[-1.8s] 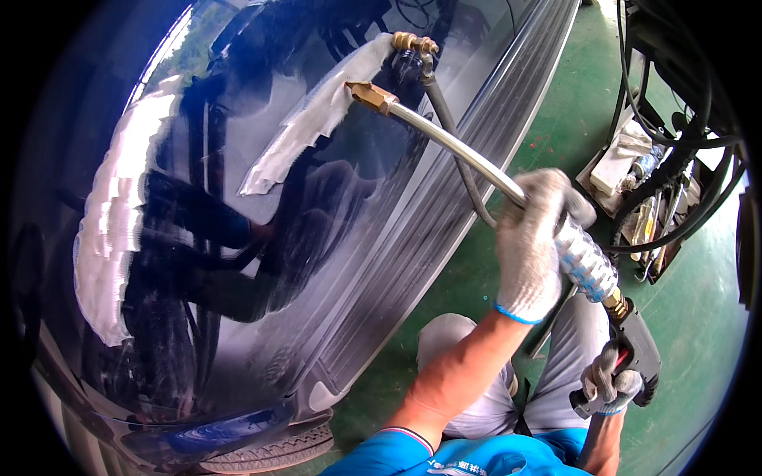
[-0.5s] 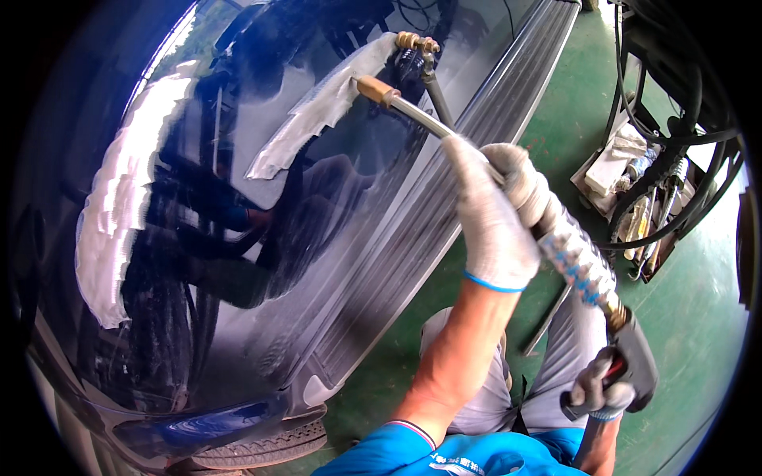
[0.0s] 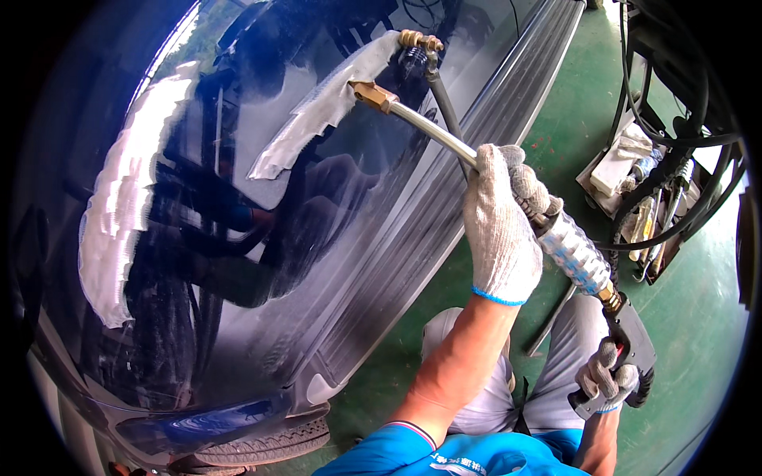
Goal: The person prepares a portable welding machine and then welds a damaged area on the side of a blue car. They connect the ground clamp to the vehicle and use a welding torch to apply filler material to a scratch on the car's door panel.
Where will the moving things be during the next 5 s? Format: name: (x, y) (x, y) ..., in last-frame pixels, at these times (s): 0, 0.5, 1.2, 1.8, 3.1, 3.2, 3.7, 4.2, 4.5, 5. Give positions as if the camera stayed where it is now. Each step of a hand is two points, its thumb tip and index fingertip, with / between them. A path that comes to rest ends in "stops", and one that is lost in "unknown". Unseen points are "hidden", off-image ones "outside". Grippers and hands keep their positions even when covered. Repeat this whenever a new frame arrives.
slide-hammer dent puller welding gun: (539, 219) (540, 216) (563, 229) (532, 233) (539, 218) (556, 225) (548, 218) (541, 220) (538, 236) (536, 226)
left hand: (482, 147)/(516, 156) (504, 152)/(521, 155) (552, 178)/(552, 166) (430, 162)/(486, 205) (508, 154)/(526, 157) (541, 171)/(550, 170) (548, 171)/(552, 168) (438, 157)/(504, 172) (446, 152)/(499, 181) (474, 149)/(509, 166)
right hand: (628, 373)/(609, 358) (634, 372)/(617, 366) (635, 372)/(619, 350) (599, 417)/(592, 388) (632, 376)/(617, 359) (633, 375)/(616, 354) (632, 376)/(616, 354) (619, 390)/(607, 363) (616, 397)/(596, 371) (629, 374)/(611, 360)

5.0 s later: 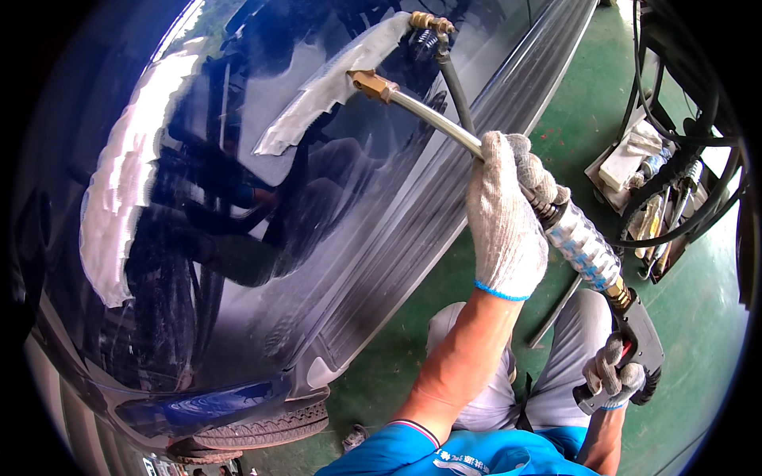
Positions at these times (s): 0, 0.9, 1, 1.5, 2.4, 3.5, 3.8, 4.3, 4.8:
slide-hammer dent puller welding gun: (545, 212) (564, 217) (567, 211) (563, 215) (540, 217) (547, 215) (564, 225) (564, 221) (540, 232)
left hand: (486, 130)/(520, 149) (562, 165)/(565, 161) (565, 164)/(566, 159) (550, 162)/(555, 156) (446, 146)/(516, 176) (511, 149)/(536, 156) (559, 173)/(565, 175) (541, 171)/(554, 167) (420, 161)/(482, 207)
right hand: (631, 371)/(615, 356) (638, 364)/(621, 342) (644, 363)/(627, 343) (638, 367)/(623, 347) (614, 382)/(609, 361) (621, 377)/(613, 353) (631, 377)/(616, 351) (632, 377)/(618, 356) (604, 419)/(598, 385)

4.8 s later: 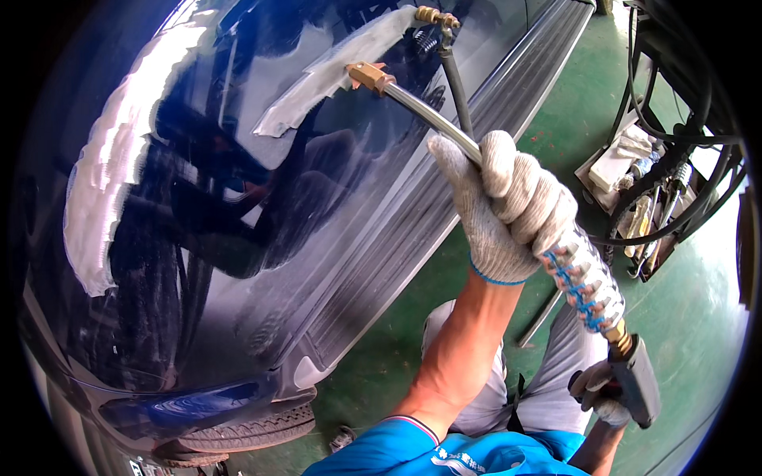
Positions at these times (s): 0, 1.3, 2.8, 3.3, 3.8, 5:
slide-hammer dent puller welding gun: (538, 220) (551, 208) (537, 216) (534, 213) (542, 225) (530, 217)
left hand: (423, 144)/(485, 190) (541, 156)/(546, 151) (465, 137)/(509, 151) (474, 141)/(508, 148) (530, 165)/(538, 162) (453, 142)/(500, 152)
right hand: (604, 410)/(595, 377) (634, 356)/(617, 345) (625, 368)/(607, 352) (625, 365)/(607, 358) (626, 364)/(604, 343) (628, 368)/(607, 356)

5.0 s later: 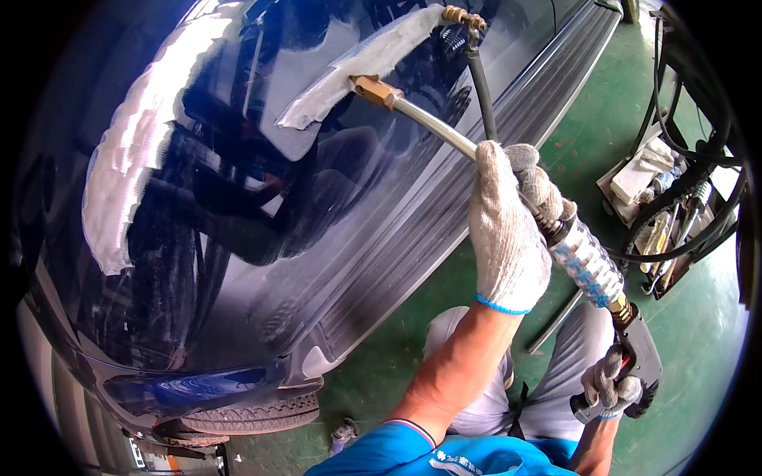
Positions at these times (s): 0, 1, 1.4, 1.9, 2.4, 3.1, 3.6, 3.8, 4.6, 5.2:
left hand: (480, 145)/(526, 158) (564, 184)/(569, 179) (489, 159)/(534, 150) (460, 153)/(523, 179) (476, 149)/(521, 158) (549, 168)/(557, 164) (500, 166)/(530, 157) (437, 163)/(512, 186) (465, 152)/(517, 162) (525, 165)/(540, 168)
right hand: (632, 386)/(613, 372) (632, 381)/(613, 361) (642, 380)/(622, 361) (624, 399)/(609, 380) (632, 383)/(614, 368) (632, 379)/(613, 357) (643, 373)/(621, 355) (620, 396)/(609, 375) (635, 382)/(615, 369) (639, 381)/(618, 366)

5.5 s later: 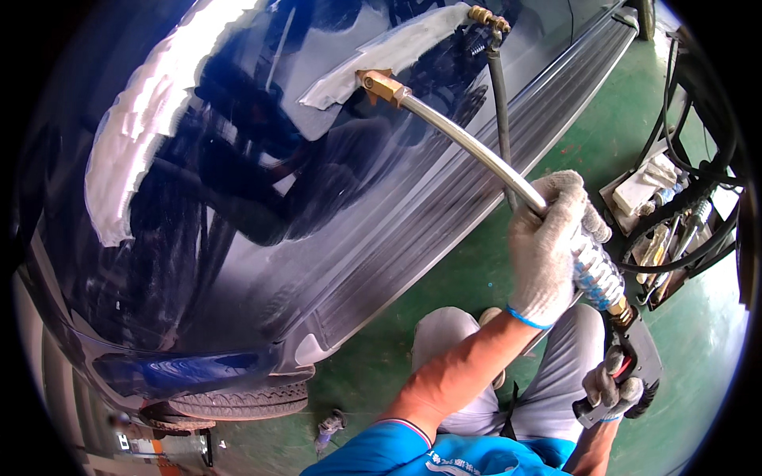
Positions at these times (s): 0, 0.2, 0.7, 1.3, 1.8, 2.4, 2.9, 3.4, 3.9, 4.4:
slide-hammer dent puller welding gun: (569, 238) (559, 233) (550, 238) (553, 237) (554, 235) (547, 216) (557, 234) (552, 246) (544, 236) (559, 238)
left hand: (574, 185)/(575, 181) (558, 184)/(562, 175) (448, 158)/(512, 198) (477, 150)/(527, 170) (481, 147)/(528, 163) (546, 163)/(553, 156) (461, 151)/(529, 164) (472, 158)/(524, 178) (477, 154)/(517, 164) (551, 179)/(554, 175)
right hand: (635, 384)/(616, 363) (630, 387)/(612, 364) (606, 418)/(599, 389) (625, 392)/(608, 375) (629, 390)/(613, 383) (636, 388)/(614, 370) (630, 401)/(613, 379) (624, 400)/(605, 384) (627, 388)/(607, 374) (638, 384)/(611, 370)

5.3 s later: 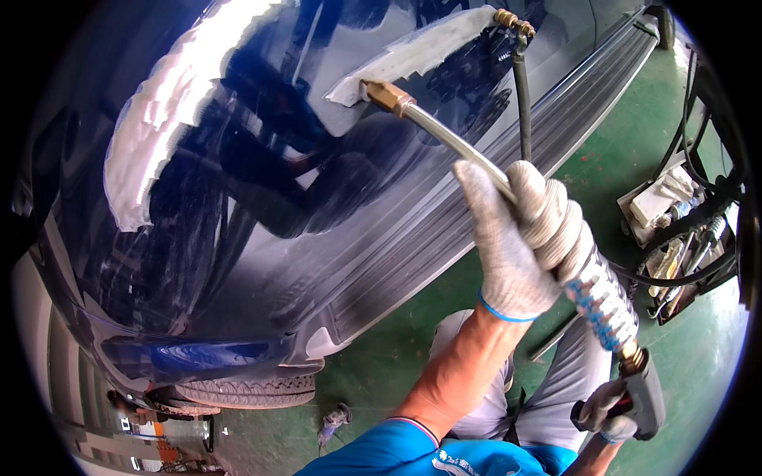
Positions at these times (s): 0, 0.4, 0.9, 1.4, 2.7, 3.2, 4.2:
slide-hammer dent puller welding gun: (562, 255) (567, 257) (559, 248) (556, 246) (605, 236) (648, 232) (628, 254)
left hand: (452, 164)/(522, 215) (493, 171)/(543, 190) (493, 163)/(533, 176) (527, 179)/(547, 182) (589, 185)/(577, 141) (348, 181)/(340, 114) (427, 43)/outside
right hand: (616, 420)/(607, 401) (637, 400)/(615, 387) (631, 393)/(613, 379) (630, 395)/(612, 384) (629, 392)/(619, 391) (612, 364)/(608, 353) (603, 360)/(599, 379)

